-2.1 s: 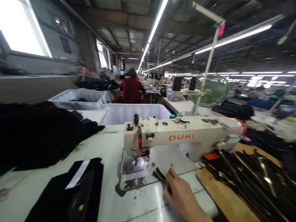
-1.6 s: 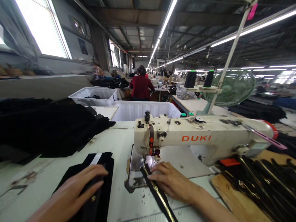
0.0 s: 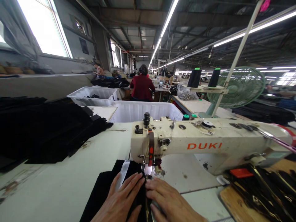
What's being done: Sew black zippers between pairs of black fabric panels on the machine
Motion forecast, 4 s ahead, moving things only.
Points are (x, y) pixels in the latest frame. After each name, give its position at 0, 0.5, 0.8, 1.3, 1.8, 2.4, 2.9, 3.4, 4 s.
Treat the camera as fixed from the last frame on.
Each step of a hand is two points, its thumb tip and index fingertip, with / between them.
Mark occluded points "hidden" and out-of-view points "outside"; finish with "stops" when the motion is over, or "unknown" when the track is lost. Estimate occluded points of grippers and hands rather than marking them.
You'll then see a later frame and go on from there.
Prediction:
black zipper with gold teeth: (148, 202) (148, 195) (148, 194) (148, 195) (149, 193) outside (176, 204) outside outside
black fabric panel with white label: (117, 197) (117, 192) (117, 192) (117, 192) (115, 191) outside outside outside outside
left hand: (137, 203)/(148, 180) (134, 196)/(144, 176) (135, 197)/(144, 178) (135, 197)/(146, 176) (135, 196)/(145, 175) outside outside/(128, 208) outside outside
right hand: (151, 204)/(144, 192) (147, 184)/(143, 172) (148, 182)/(143, 172) (149, 183)/(144, 172) (152, 181)/(145, 173) outside (184, 210)/(174, 207) outside outside

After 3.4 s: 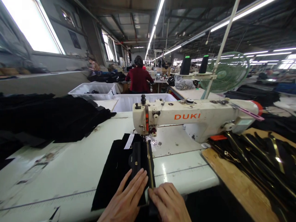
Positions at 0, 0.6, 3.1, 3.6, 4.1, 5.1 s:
black zipper with gold teeth: (151, 170) (150, 169) (148, 148) (147, 148) (147, 153) (145, 146)
black fabric panel with white label: (122, 171) (123, 171) hidden hidden (124, 153) (123, 143)
right hand: (156, 197)/(148, 192) (153, 194)/(149, 202) (151, 149)/(149, 148) (152, 142)/(148, 141) (149, 135)/(147, 131) (154, 152)/(145, 150)

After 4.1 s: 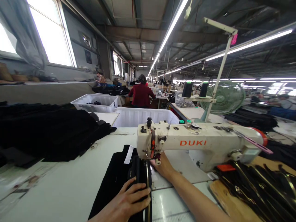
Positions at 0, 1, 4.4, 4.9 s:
black zipper with gold teeth: (148, 182) (148, 174) hidden (149, 178)
black fabric panel with white label: (123, 182) (124, 169) hidden (174, 179)
plain black fabric panel: hidden hidden (74, 141) (94, 166)
left hand: (146, 212)/(154, 200) (143, 206)/(154, 175) (84, 141)/(80, 141) (92, 167)/(90, 175)
right hand: (151, 158)/(150, 154) (157, 182)/(147, 179) unknown

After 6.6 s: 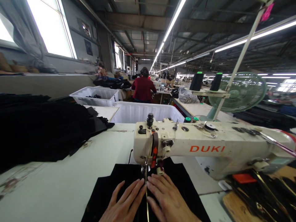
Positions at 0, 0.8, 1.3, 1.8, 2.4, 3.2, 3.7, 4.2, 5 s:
black zipper with gold teeth: (147, 200) (146, 194) (147, 193) (146, 192) (147, 193) (149, 216) (148, 209) (147, 184) (146, 167)
black fabric panel with white label: (176, 194) (174, 190) (173, 188) (172, 186) (172, 186) (185, 220) (183, 213) (176, 190) (169, 171)
plain black fabric panel: (117, 196) (117, 189) (118, 188) (117, 188) (116, 190) outside outside (113, 199) (119, 170)
left hand: (133, 204)/(149, 188) (142, 202)/(149, 183) (131, 197)/(148, 181) (125, 198)/(147, 180) (138, 211)/(148, 177) outside outside unknown
right hand: (148, 197)/(145, 184) (148, 195)/(146, 184) (148, 190)/(145, 180) (149, 189)/(146, 178) (151, 186)/(145, 176) outside outside (146, 221)/(145, 218) (148, 181)/(143, 180)

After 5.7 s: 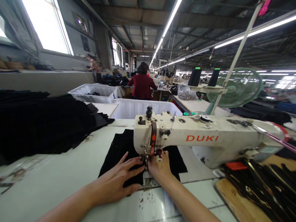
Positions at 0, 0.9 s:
left hand: (138, 185)/(147, 168) (138, 178)/(148, 165)
right hand: (150, 157)/(148, 157) (149, 166)/(147, 165)

